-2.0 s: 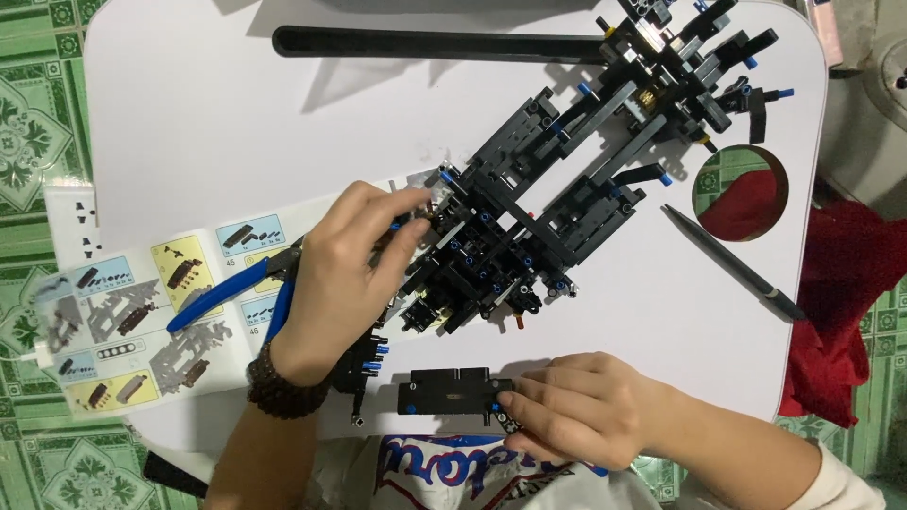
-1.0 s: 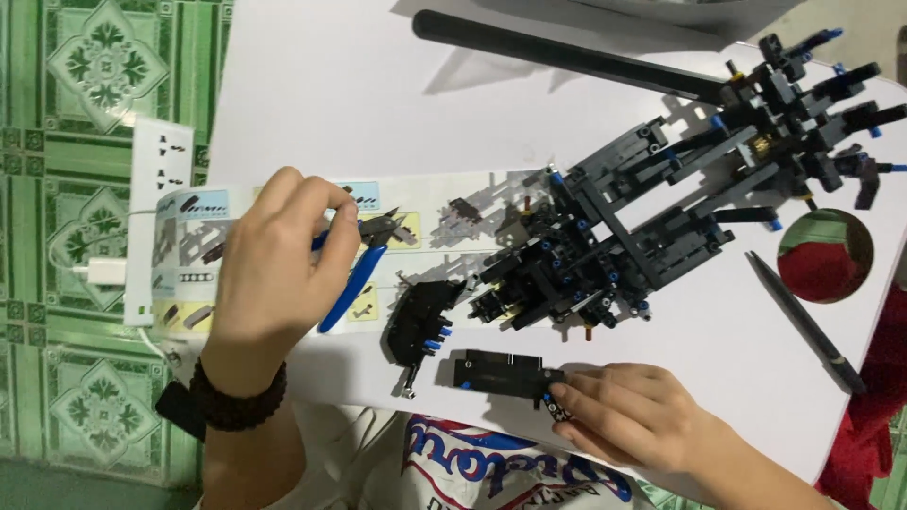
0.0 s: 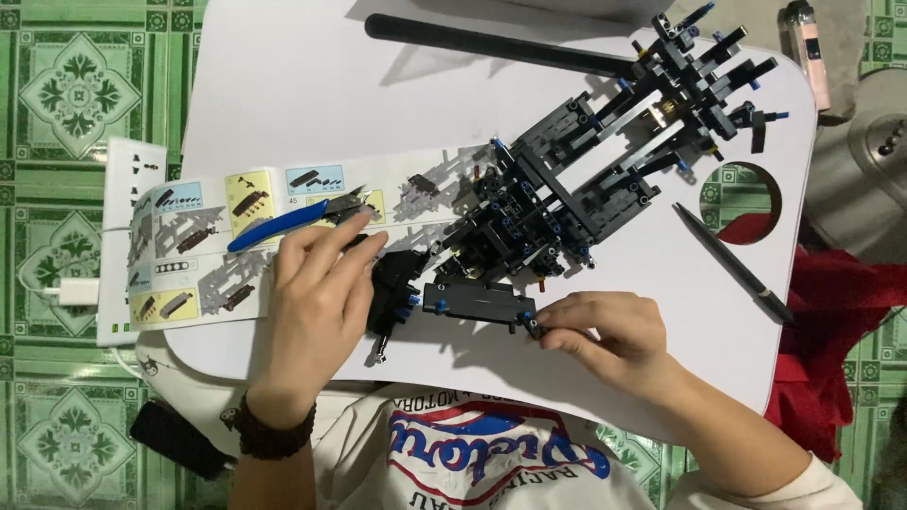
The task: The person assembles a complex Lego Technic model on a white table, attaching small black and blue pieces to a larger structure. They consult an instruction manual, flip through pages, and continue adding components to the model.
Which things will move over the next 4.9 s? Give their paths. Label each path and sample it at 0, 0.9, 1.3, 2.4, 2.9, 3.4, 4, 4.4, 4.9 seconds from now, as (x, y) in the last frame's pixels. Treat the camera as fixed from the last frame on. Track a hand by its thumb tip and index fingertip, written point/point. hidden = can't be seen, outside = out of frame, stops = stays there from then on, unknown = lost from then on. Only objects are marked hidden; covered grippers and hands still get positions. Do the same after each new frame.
black rectangular Lego panel with blue pins: (478, 302) (473, 318) (481, 334) (451, 344) (455, 367) (401, 295) (404, 194) stops
small black Lego connector piece: (533, 326) (538, 344) (553, 340) (560, 311) (547, 311) (560, 228) (540, 186) (527, 318) hidden
small black Lego connector piece: (357, 241) (375, 238) (375, 238) (375, 238) (375, 238) hidden hidden hidden (485, 293)
left hand: (364, 272)/(383, 239) (520, 343)/(498, 294) (535, 352)/(509, 308) (501, 339)/(489, 317) (494, 347)/(495, 331) (439, 291)/(445, 258) (397, 212)/(399, 160) (418, 212)/(421, 158) (474, 299)/(494, 283)
right hand: (546, 345)/(545, 329) (533, 347)/(541, 327) (557, 347)/(560, 326) (566, 319)/(567, 298) (559, 322)/(557, 298) (575, 243)/(564, 223) (554, 188)/(535, 171) (557, 332)/(552, 331) (510, 373)/(512, 350)

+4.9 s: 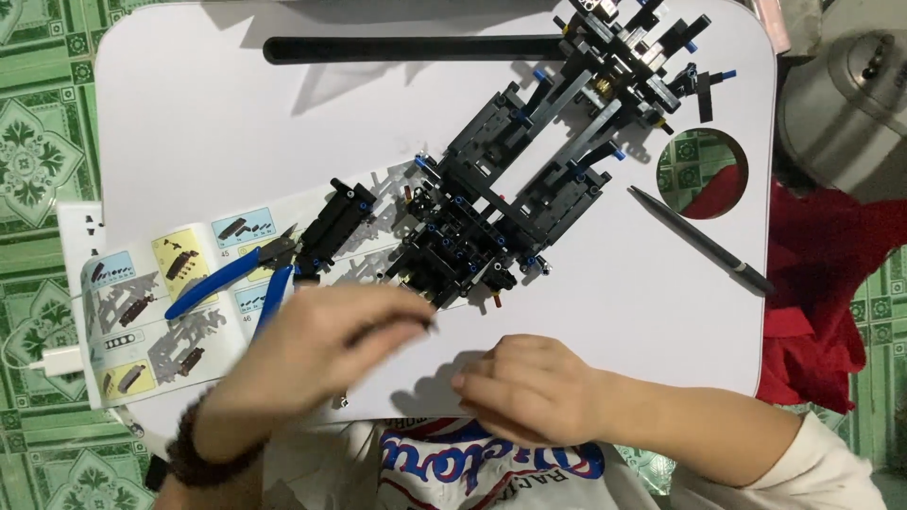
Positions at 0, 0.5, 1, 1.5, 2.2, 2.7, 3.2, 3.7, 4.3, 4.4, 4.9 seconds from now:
small black Lego connector piece: (424, 324) (403, 190) (405, 187) (398, 198) (414, 196) (417, 197) (427, 211) stops
left hand: (412, 333)/(432, 311) (400, 205)/(403, 189) (400, 198)/(407, 175) (384, 207)/(395, 191) (406, 209)/(405, 194) (404, 210)/(406, 189) (395, 212)/(412, 194) (372, 228)/(380, 192) (393, 300)/(409, 237) (389, 296)/(398, 213) (403, 279)/(417, 205)

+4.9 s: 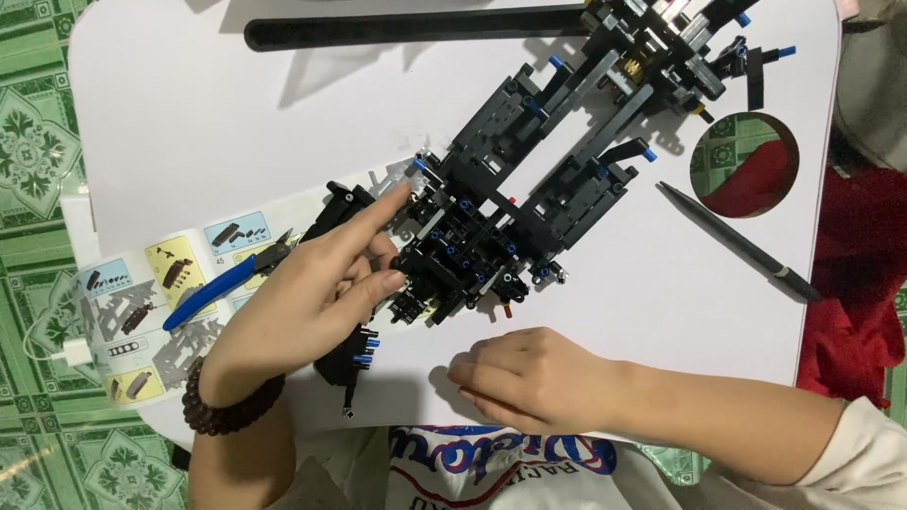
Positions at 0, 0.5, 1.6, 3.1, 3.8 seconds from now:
large black Lego Technic chassis: (548, 139) (548, 139) (548, 139) (555, 152) (557, 156)
small black Lego connector piece: hidden (428, 354) (453, 379) (431, 373) (431, 373)
small black Lego connector piece: (419, 207) (419, 207) hidden (435, 240) hidden
left hand: (397, 275)/(412, 189) (405, 333)/(436, 282) (413, 214)/(416, 180) (400, 256)/(419, 224) (394, 240)/(419, 196)
right hand: (475, 396)/(453, 376) (473, 390)/(455, 358) (464, 396)/(442, 382) (471, 354)/(443, 326) (460, 373)/(439, 344)

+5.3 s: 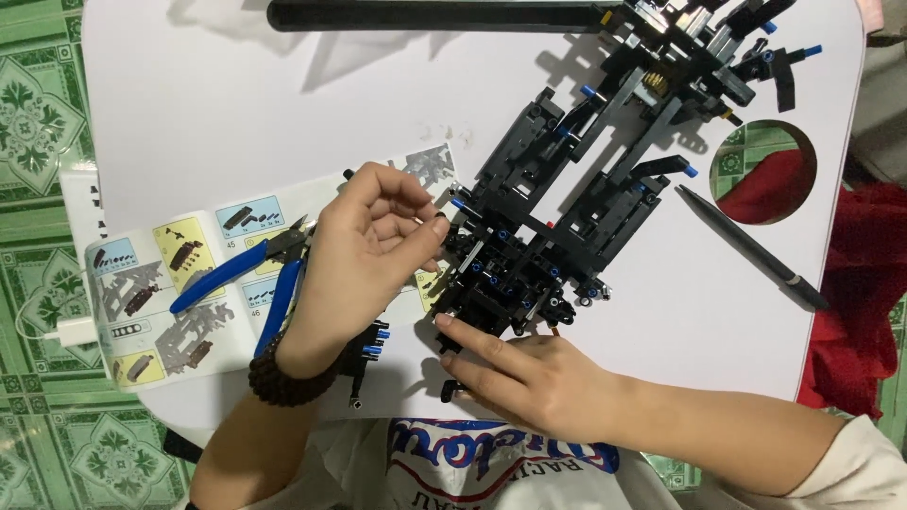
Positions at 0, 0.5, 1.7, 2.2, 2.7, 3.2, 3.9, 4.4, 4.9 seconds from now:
small black Lego connector piece: (449, 390) (449, 390) (449, 390) (449, 390) (477, 373) (463, 265) (453, 211) (453, 195) (454, 206)
small black Lego connector piece: hidden hidden (463, 226) (458, 231) (445, 232) stops
left hand: (439, 230)/(428, 201) (449, 234)/(451, 218) (466, 256)/(459, 213) (467, 252)/(465, 203) (459, 249)/(440, 202) (452, 294)/(462, 231) (447, 212)/(453, 210) (441, 203)/(440, 215) (448, 209)/(446, 221)
right hand: (469, 391)/(457, 361) (469, 391)/(460, 358) (480, 389)/(457, 358) (477, 393)/(461, 360) (490, 388)/(463, 355) (494, 280)/(464, 279) (637, 211)/(622, 196) (622, 224)/(610, 205) (501, 250)/(462, 210)

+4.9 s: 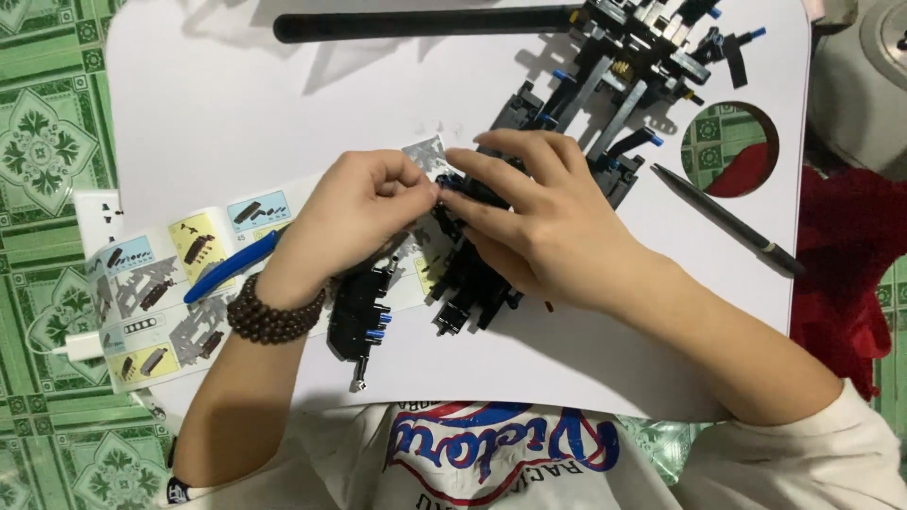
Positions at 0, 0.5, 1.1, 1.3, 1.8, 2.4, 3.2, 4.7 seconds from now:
small black Lego connector piece: (434, 186) (432, 188) (438, 187) (432, 186) (427, 204) (438, 195) (416, 206) (395, 194)
left hand: (431, 197)/(430, 209) (423, 193)/(428, 217) (428, 191)/(440, 214) (429, 193)/(431, 218) (420, 196)/(429, 191) (429, 197)/(443, 170) (408, 218)/(419, 189) (406, 209)/(405, 185)
right hand: (479, 228)/(441, 191) (461, 225)/(435, 198) (483, 234)/(447, 172) (552, 209)/(531, 185) (568, 180)/(557, 166) (629, 134)/(621, 128) (630, 128)/(615, 119) (457, 275)/(438, 221)

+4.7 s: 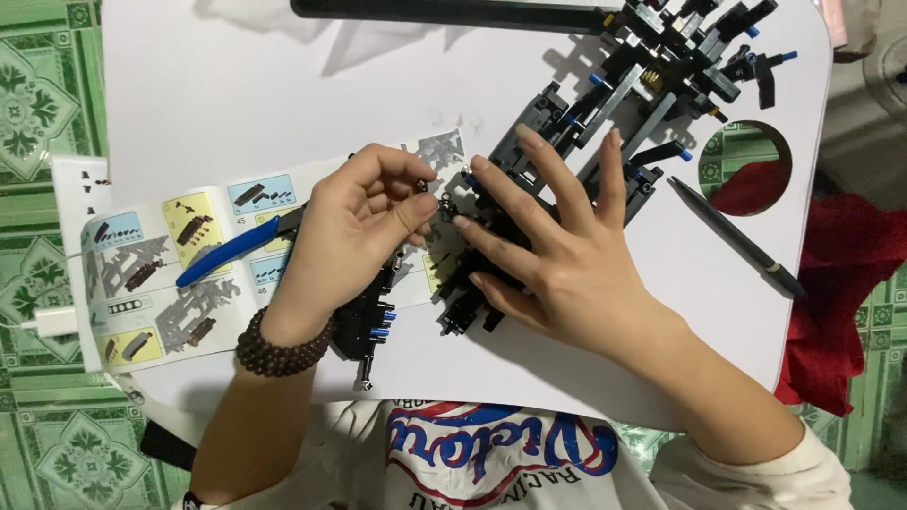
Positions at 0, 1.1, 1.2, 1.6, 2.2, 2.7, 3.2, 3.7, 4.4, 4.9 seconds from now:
small black Lego connector piece: (422, 187) (480, 243) (495, 258) (509, 288) (496, 347) (502, 371) (479, 406) (485, 434) (469, 210) (470, 196)
left hand: (433, 204)/(432, 177) (473, 258)/(481, 228) (486, 270)/(492, 240) (492, 293)/(507, 274) (479, 337)/(479, 334) (483, 362)/(481, 354) (455, 414)/(466, 393) (465, 438)/(478, 412) (401, 239)/(407, 229) (434, 258)/(417, 246)
right hand: (476, 274)/(462, 217) (512, 277)/(522, 242) (499, 287)/(512, 252) (506, 293)/(522, 273) (490, 339)/(512, 339) (495, 377)/(515, 363) (498, 398)/(503, 405) (500, 411)/(519, 433) (492, 231)/(478, 210) (480, 215)/(469, 196)

